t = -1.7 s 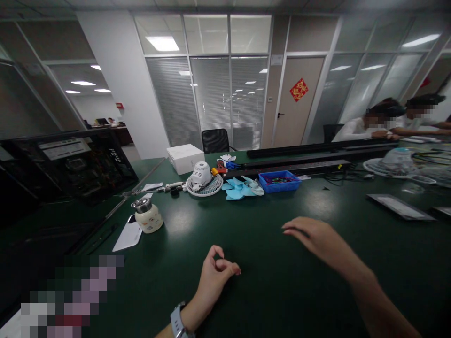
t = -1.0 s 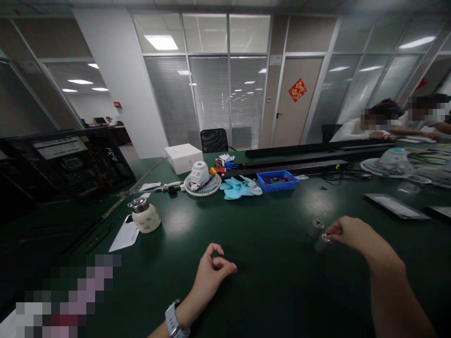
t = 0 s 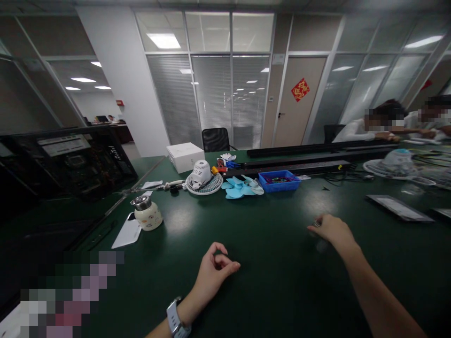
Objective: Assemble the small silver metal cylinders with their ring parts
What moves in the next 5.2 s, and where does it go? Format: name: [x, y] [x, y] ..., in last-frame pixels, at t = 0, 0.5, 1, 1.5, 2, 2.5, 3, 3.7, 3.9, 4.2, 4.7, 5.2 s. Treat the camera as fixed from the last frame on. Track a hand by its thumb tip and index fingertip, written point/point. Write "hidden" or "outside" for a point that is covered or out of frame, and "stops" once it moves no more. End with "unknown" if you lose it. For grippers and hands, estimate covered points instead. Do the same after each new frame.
small silver metal cylinder: [319, 223] [248, 241] [236, 251] [236, 253] [236, 254] [246, 244] [246, 245] [317, 220] [315, 227] stops
left hand: [240, 262]/[226, 254] [239, 263]/[229, 252] [238, 261]/[233, 246] [240, 264]/[229, 242] [233, 253]/[236, 248] [227, 252]/[229, 246] [229, 257]/[228, 247] [228, 255]/[228, 250] [228, 255]/[228, 249] [230, 254]/[231, 250] [246, 281]/[244, 280] [242, 281]/[244, 264]
right hand: [309, 225]/[316, 223] [250, 241]/[248, 230] [240, 249]/[237, 230] [237, 260]/[234, 237] [234, 269]/[238, 247] [244, 254]/[249, 234] [244, 254]/[243, 239] [313, 221]/[316, 218] [311, 227]/[314, 224] [309, 222]/[313, 213] [242, 286]/[230, 281] [275, 235]/[270, 235]

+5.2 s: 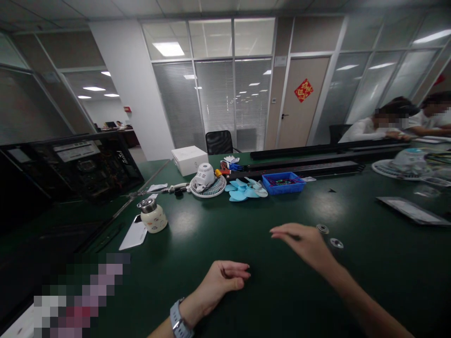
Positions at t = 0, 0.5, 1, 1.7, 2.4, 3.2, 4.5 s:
small silver metal cylinder: [335, 246] [335, 246] [335, 246] [333, 247] [259, 245] [247, 257] [251, 253]
left hand: [246, 285]/[248, 268] [247, 288]/[246, 268] [246, 288]/[246, 268] [246, 283]/[244, 268] [240, 266]/[237, 249] [242, 268]/[239, 239] [238, 266]/[236, 252]
right hand: [279, 238]/[274, 238] [323, 224]/[317, 224] unknown

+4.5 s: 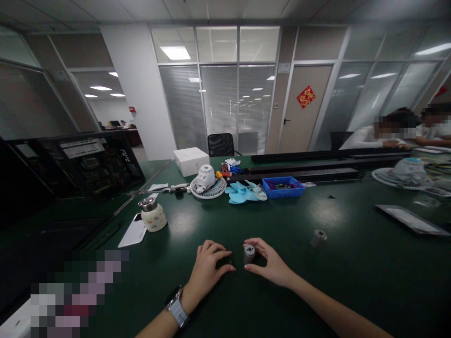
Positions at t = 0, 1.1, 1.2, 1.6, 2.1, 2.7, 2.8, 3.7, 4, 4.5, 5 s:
small silver metal cylinder: [318, 238] [318, 238] [318, 238] [318, 238] [318, 238] [318, 238] [318, 238] [318, 238] [318, 238] [319, 238] [321, 229]
small silver metal cylinder: [249, 254] [328, 255] stops
left hand: [236, 268]/[234, 254] [234, 265]/[233, 261] [236, 265]/[234, 263] [250, 292]/[242, 283] [250, 306]/[244, 280] [244, 279]/[237, 263] [238, 265]/[230, 255] [235, 263]/[228, 255] stops
right hand: [248, 268]/[245, 243] [335, 260]/[325, 248] [332, 254]/[324, 241] [251, 292]/[240, 279] [248, 301]/[242, 299] [251, 273]/[243, 268] [270, 251]/[263, 246] [336, 254]/[331, 249] [337, 250]/[333, 239] [312, 238]/[318, 232] [311, 229]/[316, 223]

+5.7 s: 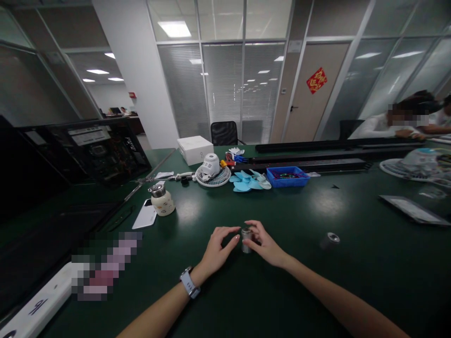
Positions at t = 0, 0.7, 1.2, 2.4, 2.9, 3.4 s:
small silver metal cylinder: [247, 240] [245, 243] [251, 232] [279, 214] [318, 228] [321, 226]
right hand: [246, 241]/[245, 224] [244, 249]/[241, 234] [250, 241]/[249, 226] [277, 220]/[278, 211] [320, 225]/[322, 221] [309, 212]/[309, 209]

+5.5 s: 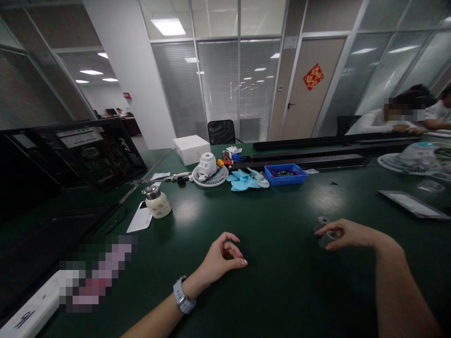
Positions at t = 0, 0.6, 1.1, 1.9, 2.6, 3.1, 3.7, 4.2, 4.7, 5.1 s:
small silver metal cylinder: [328, 238] [259, 234] [245, 247] [250, 237] [251, 236] [250, 237] [261, 236] [331, 243] [335, 244] [335, 244]
left hand: [247, 265]/[239, 243] [239, 246]/[237, 232] [247, 248]/[247, 241] [231, 242]/[232, 238] [232, 243]/[231, 243] [230, 243]/[228, 242] [231, 243]/[229, 241] [233, 245]/[233, 241] [239, 248]/[240, 245] [248, 272]/[240, 257]
right hand: [324, 227]/[323, 222] [253, 240]/[249, 228] [242, 255]/[241, 247] [248, 243]/[244, 228] [255, 231]/[250, 221] [249, 245]/[248, 229] [261, 244]/[256, 230] [339, 246]/[331, 234] [328, 233]/[322, 218] [250, 272]/[240, 264]

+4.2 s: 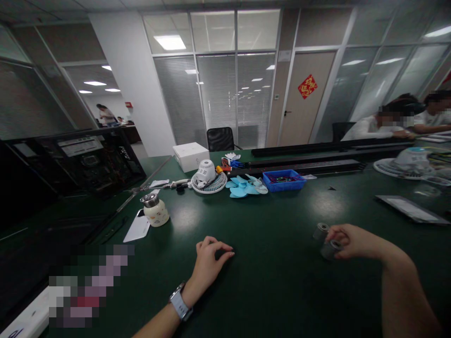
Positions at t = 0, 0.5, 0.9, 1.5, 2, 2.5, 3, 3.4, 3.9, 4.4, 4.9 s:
small silver metal cylinder: [320, 231] [320, 231] [320, 231] [320, 231] [320, 231] [320, 231] [321, 229] [255, 231] [241, 256] [240, 262] [241, 256]
left hand: [232, 253]/[231, 249] [238, 256]/[239, 253] [247, 281]/[238, 266] [241, 265]/[233, 252] [238, 261]/[230, 250] [238, 260]/[231, 250] [238, 260]/[231, 251] [236, 256]/[231, 241] [234, 250]/[236, 243] [235, 254]/[239, 251] [227, 242]/[229, 240]
right hand: [338, 252]/[330, 240] [327, 239]/[320, 224] [249, 281]/[239, 274] [337, 233]/[330, 228] [346, 247]/[339, 242] [341, 235]/[339, 224] [317, 230]/[323, 227] [261, 228]/[254, 218] [241, 256]/[237, 240] [238, 273]/[234, 247] [239, 267]/[235, 246]

